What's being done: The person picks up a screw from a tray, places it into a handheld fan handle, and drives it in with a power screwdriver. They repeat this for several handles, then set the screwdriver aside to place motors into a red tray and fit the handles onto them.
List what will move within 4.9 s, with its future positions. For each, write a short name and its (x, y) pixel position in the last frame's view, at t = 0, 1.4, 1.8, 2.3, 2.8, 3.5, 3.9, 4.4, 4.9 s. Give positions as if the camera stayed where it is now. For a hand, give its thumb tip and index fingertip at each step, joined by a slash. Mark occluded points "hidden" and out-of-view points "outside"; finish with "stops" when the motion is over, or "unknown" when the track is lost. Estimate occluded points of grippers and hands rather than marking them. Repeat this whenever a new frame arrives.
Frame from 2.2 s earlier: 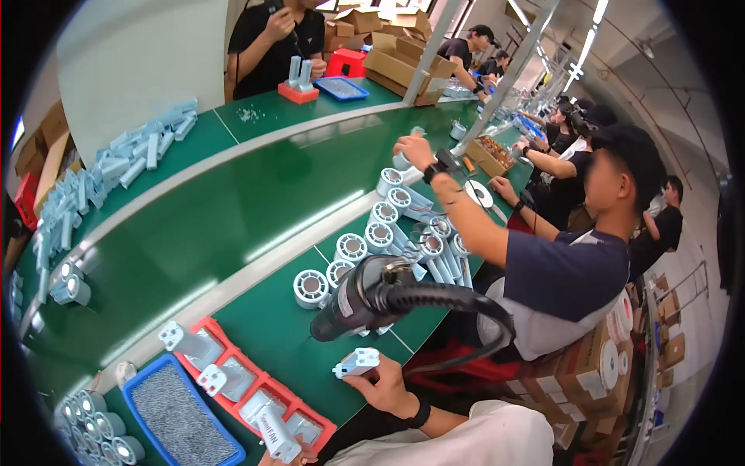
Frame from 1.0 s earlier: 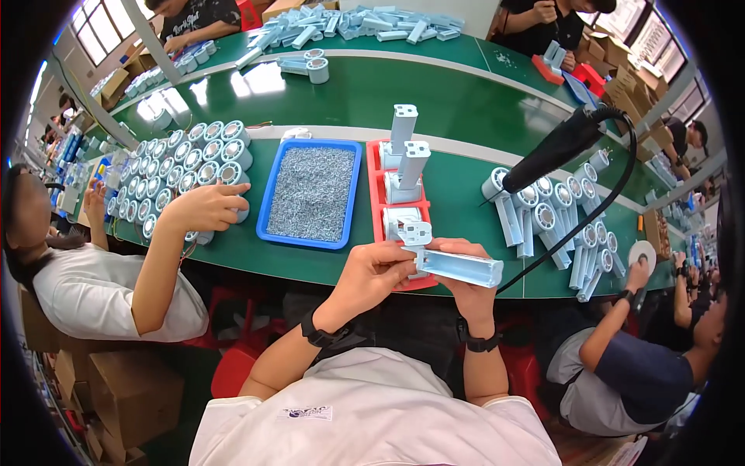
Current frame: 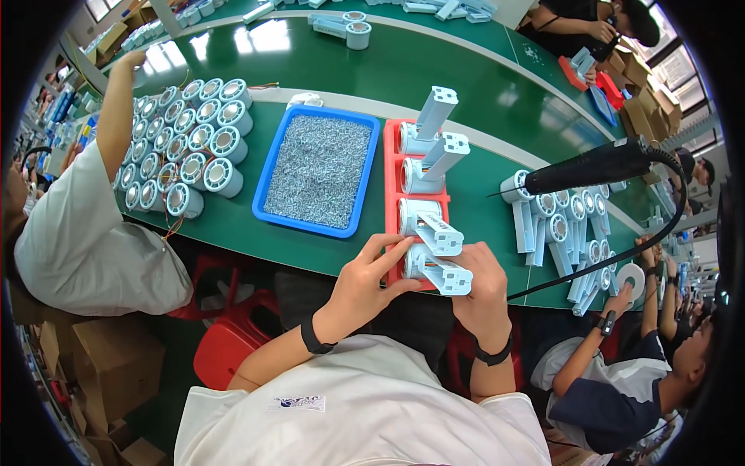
black power screwdriver: (585, 169) (585, 169) (588, 169) (589, 212) (572, 192) (567, 184) (592, 200) (646, 88) (585, 113)
small bunch of screws: hidden hidden hidden (318, 148) (334, 145) (353, 157) (366, 165) (389, 154) (410, 144)
left hand: (416, 284)/(412, 239) (334, 214)/(323, 180) (337, 176)/(341, 165) (312, 132)/(325, 142) (318, 130)/(337, 135) (333, 141)/(344, 147) (363, 148)/(372, 158) (384, 118)/(393, 129) (403, 138)/(410, 142)
right hand: (450, 273)/(445, 253) (543, 235)/(561, 214) (607, 157)/(598, 130) (630, 232)/(583, 163) (612, 206)/(555, 151) (609, 196)/(551, 147) (637, 223)/(584, 167) unknown

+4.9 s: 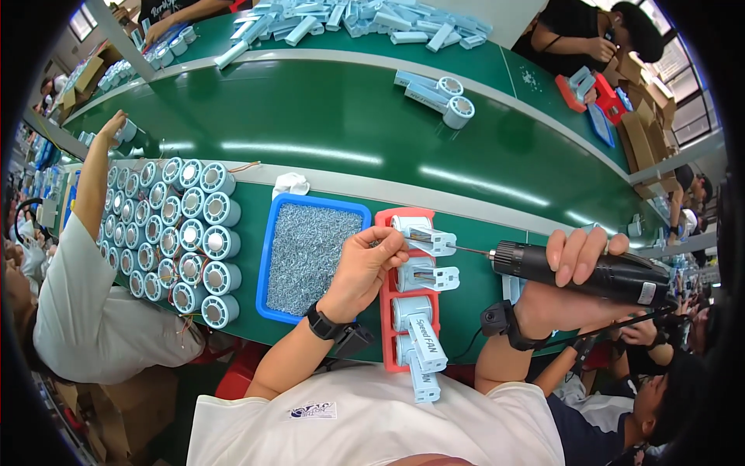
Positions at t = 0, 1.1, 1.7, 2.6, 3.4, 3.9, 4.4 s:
black power screwdriver: (580, 271) (567, 290) (592, 288) (579, 300) (563, 285) (572, 284) (563, 299)
small bunch of screws: (402, 239) hidden hidden (356, 280) (377, 235) hidden hidden
left hand: (394, 235)/(402, 236) (387, 226)/(399, 238) (378, 221)/(386, 227) (351, 261)/(373, 266) (396, 224)/(401, 226) (397, 238)/(409, 243) (357, 267)/(378, 275)
right hand: (647, 304)/(616, 247) (622, 315)/(580, 276) (625, 316)/(606, 266) (643, 352)/(622, 274) (618, 309)/(573, 257) (636, 304)/(618, 261) (628, 330)/(590, 269)

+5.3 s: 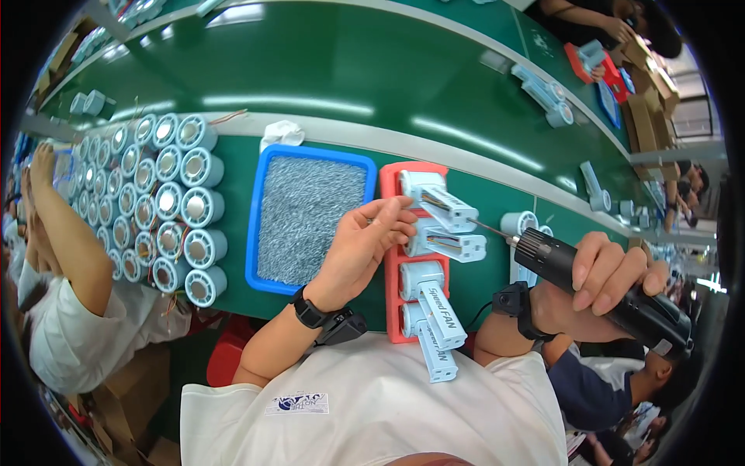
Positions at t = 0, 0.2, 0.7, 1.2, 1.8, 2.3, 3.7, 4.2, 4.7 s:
black power screwdriver: (604, 290) (616, 287) (617, 290) (617, 288) (600, 302) (583, 299) (619, 332) (612, 329) (591, 341)
left hand: (397, 210)/(412, 206) (386, 202)/(400, 210) (370, 189)/(380, 194) (373, 186)/(380, 194) (345, 215)/(368, 218) (378, 218)/(386, 234) (391, 223)/(399, 221) (385, 240)/(397, 236) (374, 256)/(391, 266)
right hand: (662, 330)/(654, 283) (647, 306)/(636, 276) (629, 326)/(632, 269) (627, 316)/(623, 268) (652, 340)/(641, 298) (626, 345)/(602, 303) (630, 349)/(623, 313) (637, 340)/(630, 315) (641, 375)/(625, 339)

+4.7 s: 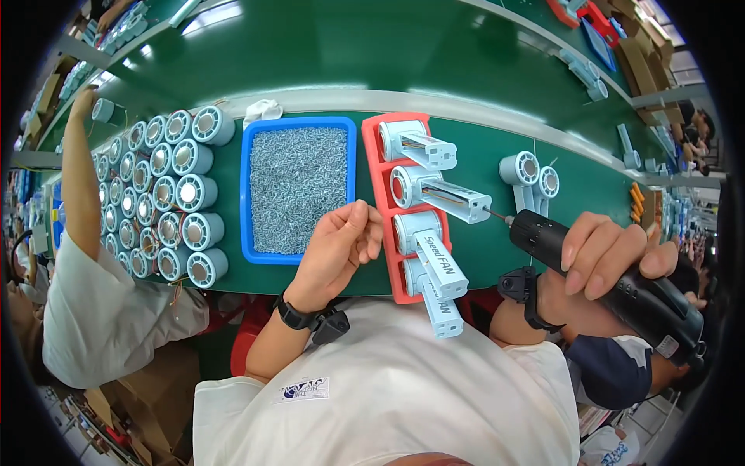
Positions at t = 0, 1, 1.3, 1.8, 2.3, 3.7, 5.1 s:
black power screwdriver: (608, 280) (604, 272) (606, 279) (607, 270) (603, 280) (625, 273) (594, 302)
small bunch of screws: hidden (372, 200) (378, 197) (378, 205) (352, 239) hidden (353, 252)
left hand: (361, 213)/(382, 221) (396, 192)/(405, 189) (404, 184)/(410, 184) (397, 193)/(409, 197) (341, 210)/(365, 222) (370, 186)/(376, 197) (382, 246)/(385, 253)
right hand: (673, 322)/(649, 271) (658, 297)/(632, 270) (660, 299)/(633, 267) (667, 279)/(660, 263) (668, 302)/(646, 262) (640, 314)/(637, 255) (641, 357)/(616, 315)

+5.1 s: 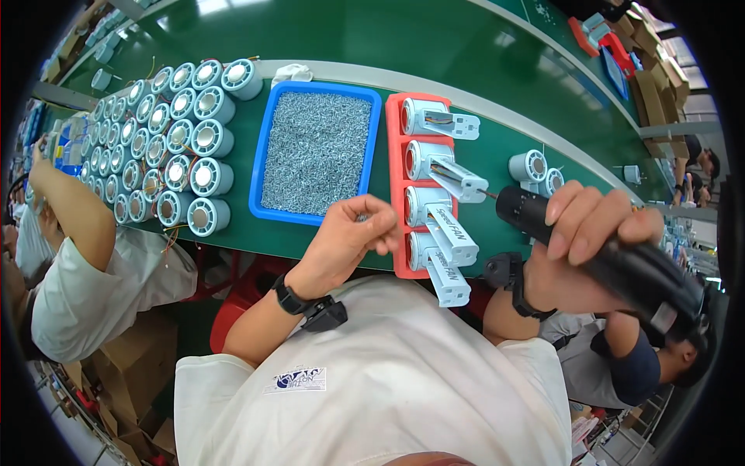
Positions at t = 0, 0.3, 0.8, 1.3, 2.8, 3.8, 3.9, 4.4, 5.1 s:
black power screwdriver: (608, 254) (630, 386) (625, 376) (626, 376) (599, 314) (603, 311) (611, 319) (629, 322) (605, 301)
small bunch of screws: (362, 217) (363, 234) (378, 227) (383, 225) hidden hidden hidden hidden hidden
left hand: (392, 214)/(394, 222) (387, 224)/(389, 234) (402, 219)/(407, 224) (407, 215)/(413, 220) (376, 236)/(394, 249) (414, 206)/(422, 211) (414, 207)/(415, 216) (398, 204)/(405, 209) (414, 210)/(419, 213)
right hand: (656, 308)/(629, 265) (646, 394)/(653, 372) (626, 418)/(651, 398) (643, 410)/(649, 395) (634, 359)/(646, 306) (647, 327)/(618, 314) (639, 328)/(614, 306) (647, 350)/(640, 308) (647, 332)/(635, 288)

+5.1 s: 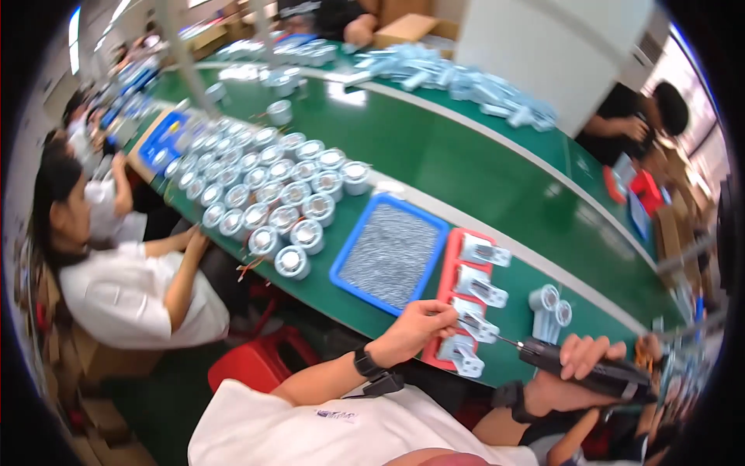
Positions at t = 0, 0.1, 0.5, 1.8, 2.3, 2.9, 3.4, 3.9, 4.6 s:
black power screwdriver: (588, 369) (585, 365) (583, 362) (571, 358) (565, 351) (589, 373) (581, 385) (567, 373) (581, 373)
left hand: (452, 313)/(455, 317) (452, 308)/(455, 312) (451, 313)/(455, 317) (444, 314)/(448, 318) (450, 314)/(454, 317) (452, 318)/(455, 322) (398, 329)/(410, 342) (413, 352)/(421, 360) (452, 358)/(453, 366)
right hand: (627, 390)/(611, 354) (627, 383)/(611, 348) (628, 379)/(612, 341) (610, 376)/(588, 354) (608, 364)/(582, 347) (633, 379)/(621, 356) (626, 396)/(609, 372) (613, 382)/(585, 369) (628, 396)/(606, 372)

